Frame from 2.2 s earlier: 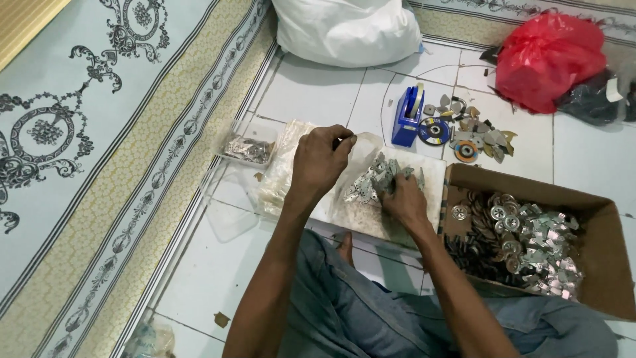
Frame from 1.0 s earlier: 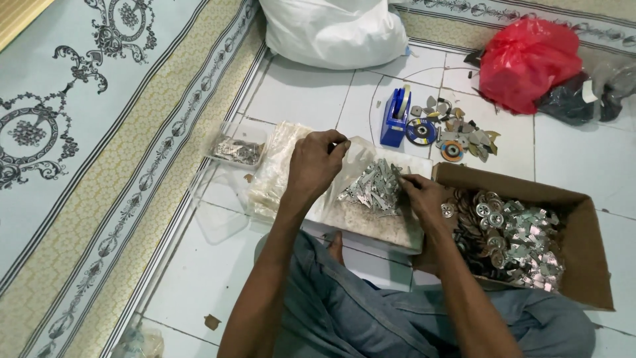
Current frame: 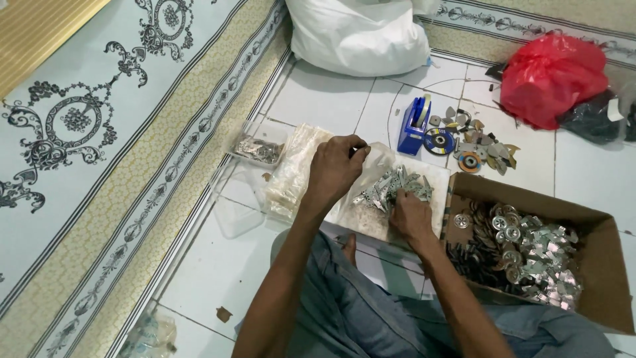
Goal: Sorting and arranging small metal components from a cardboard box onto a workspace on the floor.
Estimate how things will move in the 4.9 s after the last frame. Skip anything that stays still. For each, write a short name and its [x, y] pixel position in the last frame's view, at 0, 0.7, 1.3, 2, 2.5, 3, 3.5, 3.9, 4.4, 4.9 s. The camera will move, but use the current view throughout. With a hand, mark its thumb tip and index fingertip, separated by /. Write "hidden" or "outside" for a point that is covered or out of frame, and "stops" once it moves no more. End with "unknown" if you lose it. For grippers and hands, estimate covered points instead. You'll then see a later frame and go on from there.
small bunch of flat metal pieces: [399, 197] [425, 185] [381, 159] hidden hidden hidden hidden hidden hidden hidden
small bunch of flat metal pieces: hidden hidden hidden hidden hidden hidden [410, 192] [425, 179] [383, 167] hidden
right hand: [398, 209]/[402, 199] [421, 187]/[424, 183] [379, 170]/[380, 164] [429, 192]/[426, 178] [411, 205]/[412, 185] [403, 203]/[403, 186] [414, 201]/[413, 189] [432, 174]/[434, 172] [382, 169]/[384, 165] [415, 185]/[413, 176]

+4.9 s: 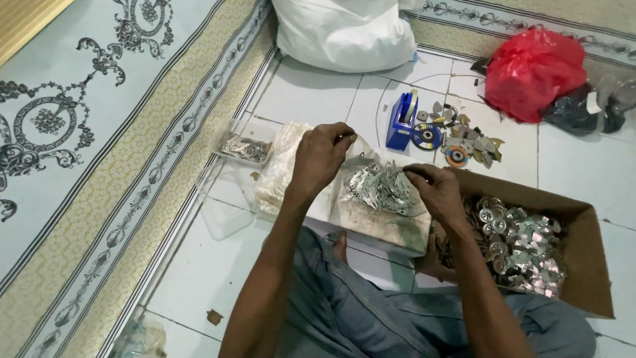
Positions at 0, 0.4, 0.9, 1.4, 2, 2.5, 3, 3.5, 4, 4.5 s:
clear plastic bag: [358, 167] [358, 170] [353, 167] [357, 169] [361, 170] [362, 171] [358, 181] [360, 168] [360, 172] [361, 173]
small bunch of flat metal pieces: hidden hidden hidden hidden [394, 211] [412, 179] [367, 157] hidden hidden hidden
left hand: [349, 141]/[357, 137] [351, 144]/[358, 139] [349, 141]/[353, 138] [350, 144]/[352, 144] [353, 145]/[356, 144] [357, 149]/[362, 145] [357, 151]/[364, 147] [349, 144]/[353, 143] stops
right hand: [407, 177]/[405, 169] [411, 215]/[407, 196] [407, 215]/[407, 192] [407, 218]/[405, 203] [401, 222]/[398, 205] [412, 182]/[418, 174] [364, 167]/[366, 160] [400, 162]/[401, 156] [393, 192]/[401, 185] [402, 191]/[403, 184]

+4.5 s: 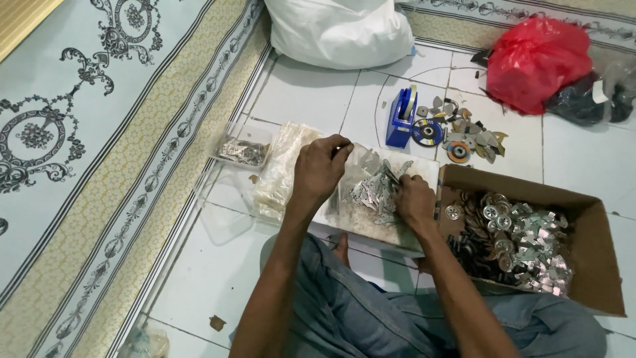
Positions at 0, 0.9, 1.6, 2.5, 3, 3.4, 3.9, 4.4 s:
small bunch of flat metal pieces: [394, 177] [416, 173] [365, 157] hidden hidden hidden hidden hidden
small bunch of flat metal pieces: hidden hidden hidden [402, 192] [407, 184] [408, 173] [364, 156] hidden
left hand: [348, 150]/[351, 149] [351, 153]/[356, 149] [356, 153]/[365, 148] [350, 153]/[354, 151] [351, 153]/[355, 150] [351, 155]/[357, 149] [350, 155]/[358, 151] [345, 149]/[350, 145]
right hand: [403, 191]/[403, 183] [420, 173]/[425, 170] [363, 168]/[361, 162] [393, 200]/[406, 193] [398, 196]/[404, 189] [415, 170]/[421, 168] [364, 168]/[362, 160] [401, 179]/[399, 173]

